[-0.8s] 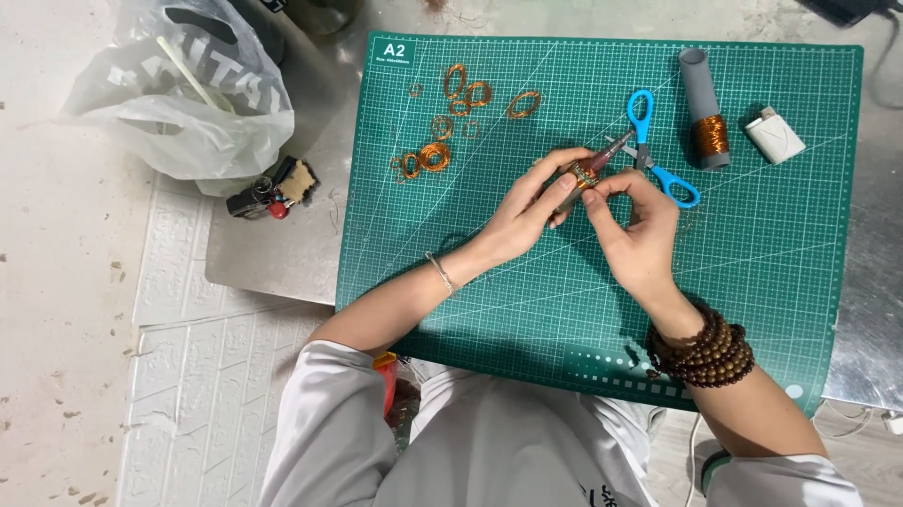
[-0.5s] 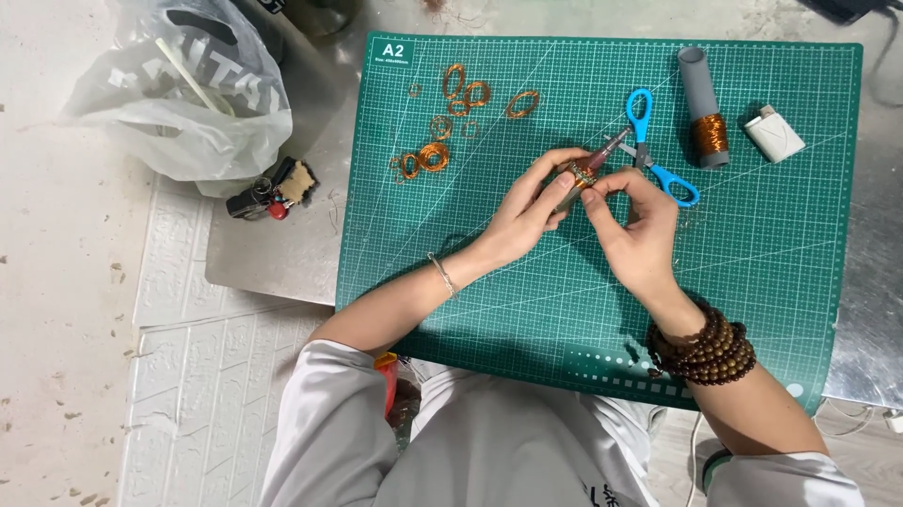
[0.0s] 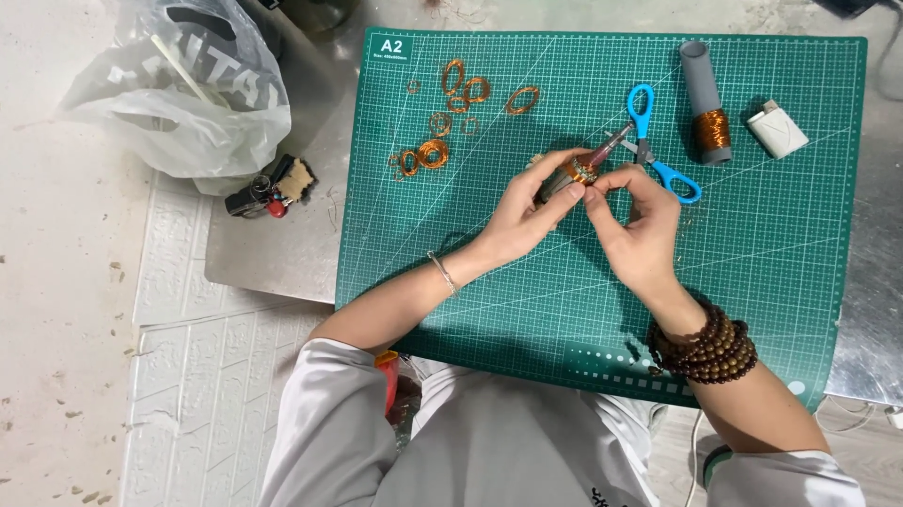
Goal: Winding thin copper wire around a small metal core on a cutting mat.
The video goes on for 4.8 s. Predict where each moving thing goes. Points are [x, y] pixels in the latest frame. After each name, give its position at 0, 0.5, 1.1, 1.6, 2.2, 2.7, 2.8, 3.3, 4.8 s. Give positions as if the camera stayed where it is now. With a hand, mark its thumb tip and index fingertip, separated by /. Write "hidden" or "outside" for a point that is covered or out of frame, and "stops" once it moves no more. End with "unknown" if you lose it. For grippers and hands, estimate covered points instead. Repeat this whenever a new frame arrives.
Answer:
small screwdriver-like metal core with copper windings: [583, 168] [585, 169] [583, 168] [575, 164] [578, 170] [562, 155] stops
thin copper wire strand: [594, 186] [592, 186] [590, 187] [589, 187] [589, 188] [581, 202] [580, 202] [566, 222] [589, 194]
left hand: [580, 188]/[591, 153] [568, 181]/[593, 155] [575, 184]/[593, 160] [570, 178]/[588, 154] [572, 182]/[586, 158] [562, 168]/[572, 142] [563, 171]/[571, 144] [556, 167]/[567, 142] [551, 168]/[566, 144]
right hand: [588, 189]/[590, 195] [588, 187]/[589, 195] [586, 188]/[587, 195] [592, 201]/[600, 178] [582, 196]/[587, 199] [582, 207]/[583, 219] [581, 208]/[583, 216] [571, 225]/[570, 229] [606, 195]/[581, 199]

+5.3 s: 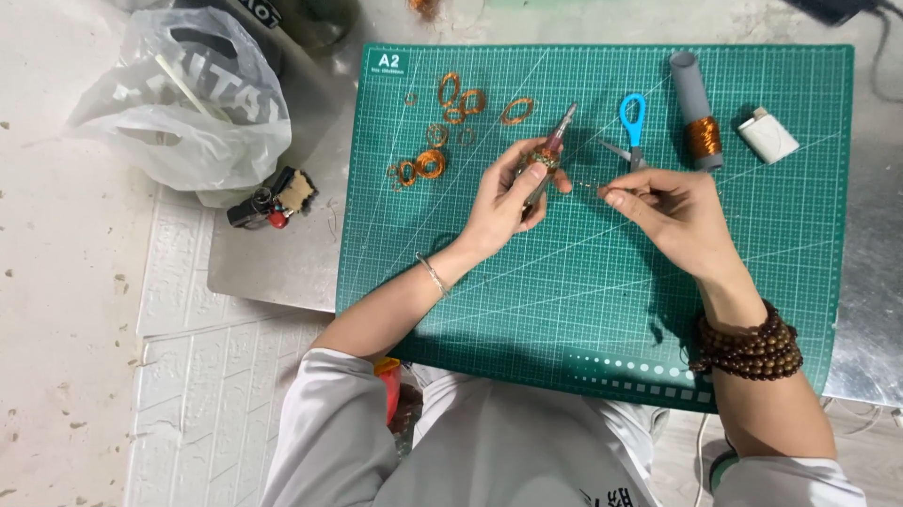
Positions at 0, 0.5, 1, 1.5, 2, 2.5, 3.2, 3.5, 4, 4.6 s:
small screwdriver-like metal core with copper windings: [545, 158] [556, 168] [550, 164] [547, 160] [559, 168] stops
thin copper wire strand: [593, 187] [592, 193] [606, 179] [588, 176] [587, 188] [576, 204] [571, 203] [578, 205] [586, 195] [582, 203]
left hand: [540, 167]/[558, 146] [550, 175]/[573, 155] [542, 167]/[570, 159] [541, 167]/[565, 156] [554, 184]/[562, 156] [561, 196]/[563, 161] [560, 191]/[567, 162] [556, 185]/[566, 161] [551, 181]/[565, 157] [563, 187]/[569, 164]
right hand: [606, 198]/[599, 196] [600, 202]/[593, 192] [637, 181]/[638, 172] [632, 179]/[624, 177] [593, 199]/[580, 176] [583, 213]/[571, 207] [569, 216]/[574, 211] [592, 205]/[580, 207] [608, 186]/[588, 203] [583, 216]/[582, 203]

